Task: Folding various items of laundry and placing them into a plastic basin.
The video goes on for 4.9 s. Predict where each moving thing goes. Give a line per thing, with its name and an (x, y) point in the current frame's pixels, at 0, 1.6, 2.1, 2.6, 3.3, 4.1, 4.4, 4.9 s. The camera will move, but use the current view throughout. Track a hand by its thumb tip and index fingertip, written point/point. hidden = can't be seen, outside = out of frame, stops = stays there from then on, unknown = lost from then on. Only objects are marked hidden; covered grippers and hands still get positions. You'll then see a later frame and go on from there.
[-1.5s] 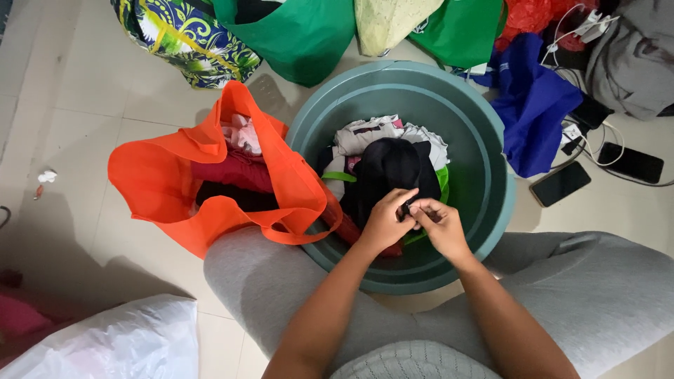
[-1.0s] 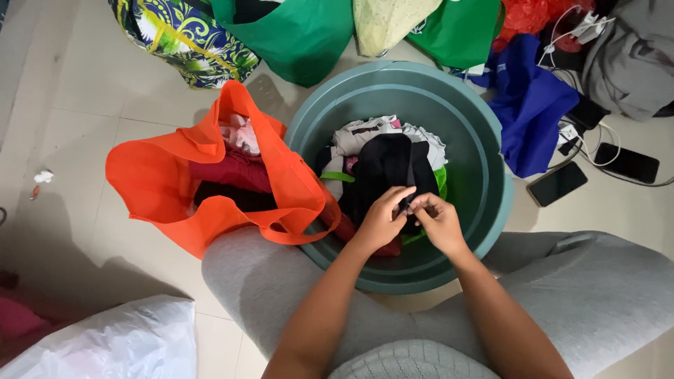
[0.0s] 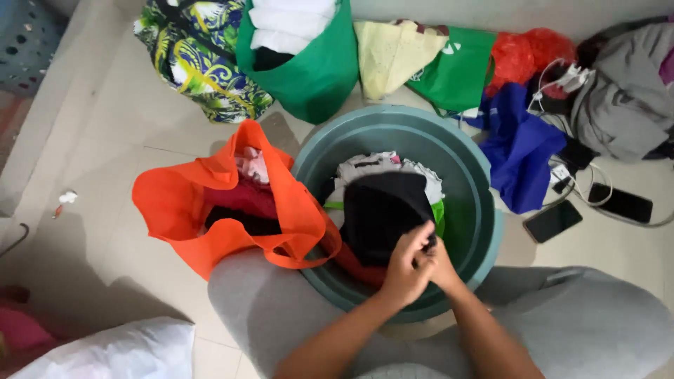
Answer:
black trousers: (384, 214) hidden hidden (576, 47) (586, 156) (594, 197) (533, 164) (530, 96)

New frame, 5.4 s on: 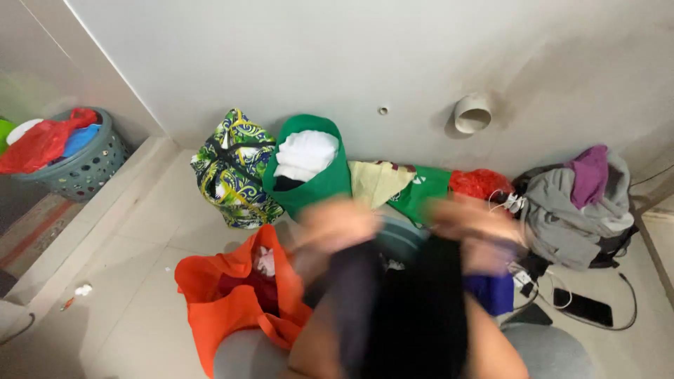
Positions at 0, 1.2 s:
black trousers: (405, 311) (384, 275)
left hand: (322, 257)/(356, 257) (366, 172)/(368, 170)
right hand: (507, 220)/(504, 244) (385, 196)/(390, 180)

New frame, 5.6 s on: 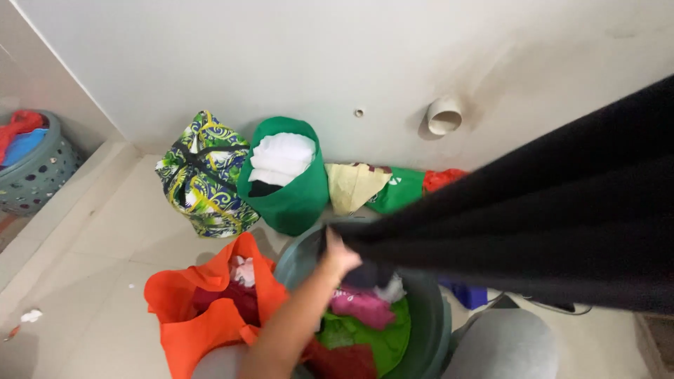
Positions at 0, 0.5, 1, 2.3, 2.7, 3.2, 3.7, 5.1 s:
black trousers: (537, 216) (452, 237) (361, 259) (359, 259) (359, 254) stops
left hand: (336, 217)/(362, 214) (316, 198)/(319, 197) outside/(374, 372) (351, 353)/(345, 342) (353, 360)/(355, 344) (353, 339)/(353, 341) (351, 335)/(348, 338) (360, 344)/(357, 338)

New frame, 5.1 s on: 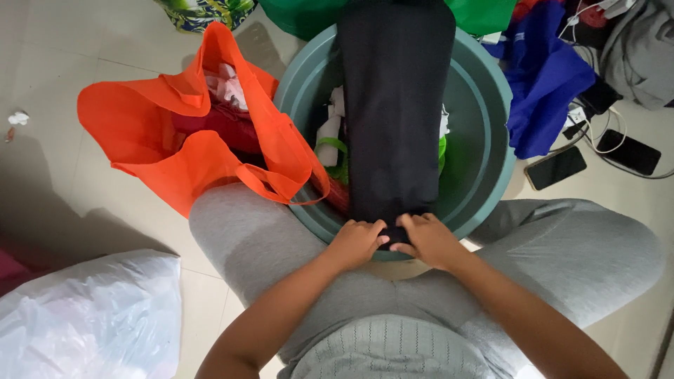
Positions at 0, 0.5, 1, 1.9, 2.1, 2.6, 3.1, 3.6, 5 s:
left hand: (385, 237)/(381, 228) (376, 250)/(374, 220) (364, 211)/(370, 203) (363, 201)/(361, 196) (373, 210)/(357, 186) (368, 206)/(358, 187) (366, 200)/(355, 185) (354, 190)/(348, 180) (364, 206)/(353, 190)
right hand: (398, 248)/(400, 225) (430, 241)/(429, 220) (431, 218)/(430, 206) (425, 230)/(433, 188) (430, 221)/(438, 187) (426, 225)/(435, 189) (419, 226)/(429, 190) (428, 219)/(443, 185) (435, 199)/(438, 178)

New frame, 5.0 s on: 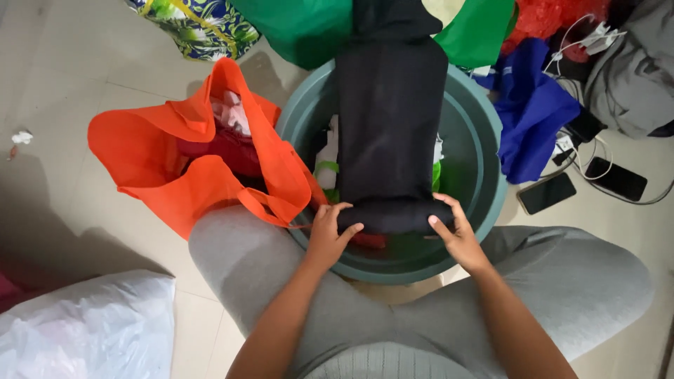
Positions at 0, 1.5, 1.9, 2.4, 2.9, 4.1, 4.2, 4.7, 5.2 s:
left hand: (362, 223)/(351, 206) (354, 214)/(344, 214) (349, 211)/(344, 213) (371, 237)/(358, 208) (365, 225)/(351, 203) (344, 207)/(341, 193) (342, 205)/(340, 193) (362, 229)/(339, 189) (363, 226)/(349, 189)
right hand: (432, 216)/(434, 195) (412, 254)/(419, 210) (410, 251)/(415, 209) (418, 246)/(421, 210) (410, 241)/(421, 203) (411, 246)/(425, 195) (413, 241)/(424, 194) (417, 236)/(424, 199) (421, 228)/(432, 194)

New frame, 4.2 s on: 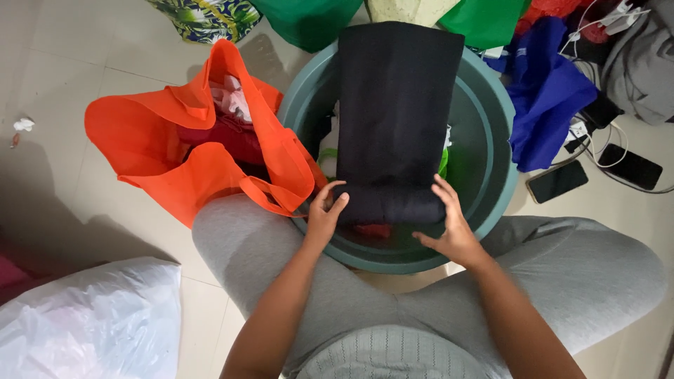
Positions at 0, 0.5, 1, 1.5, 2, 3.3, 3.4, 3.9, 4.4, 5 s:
left hand: (345, 197)/(343, 184) (365, 221)/(342, 180) (366, 217)/(352, 180) (363, 210)/(352, 189) (357, 206)/(348, 206) (361, 205)/(348, 196) (360, 204)/(346, 194) (377, 227)/(344, 173) (369, 214)/(345, 184) (372, 221)/(350, 180)
right hand: (416, 233)/(429, 185) (421, 228)/(428, 190) (425, 220)/(436, 186) (413, 234)/(430, 188) (414, 238)/(433, 184) (413, 237)/(427, 190) (414, 236)/(428, 190) (420, 221)/(436, 188) (414, 233)/(436, 183) (421, 227)/(438, 188)

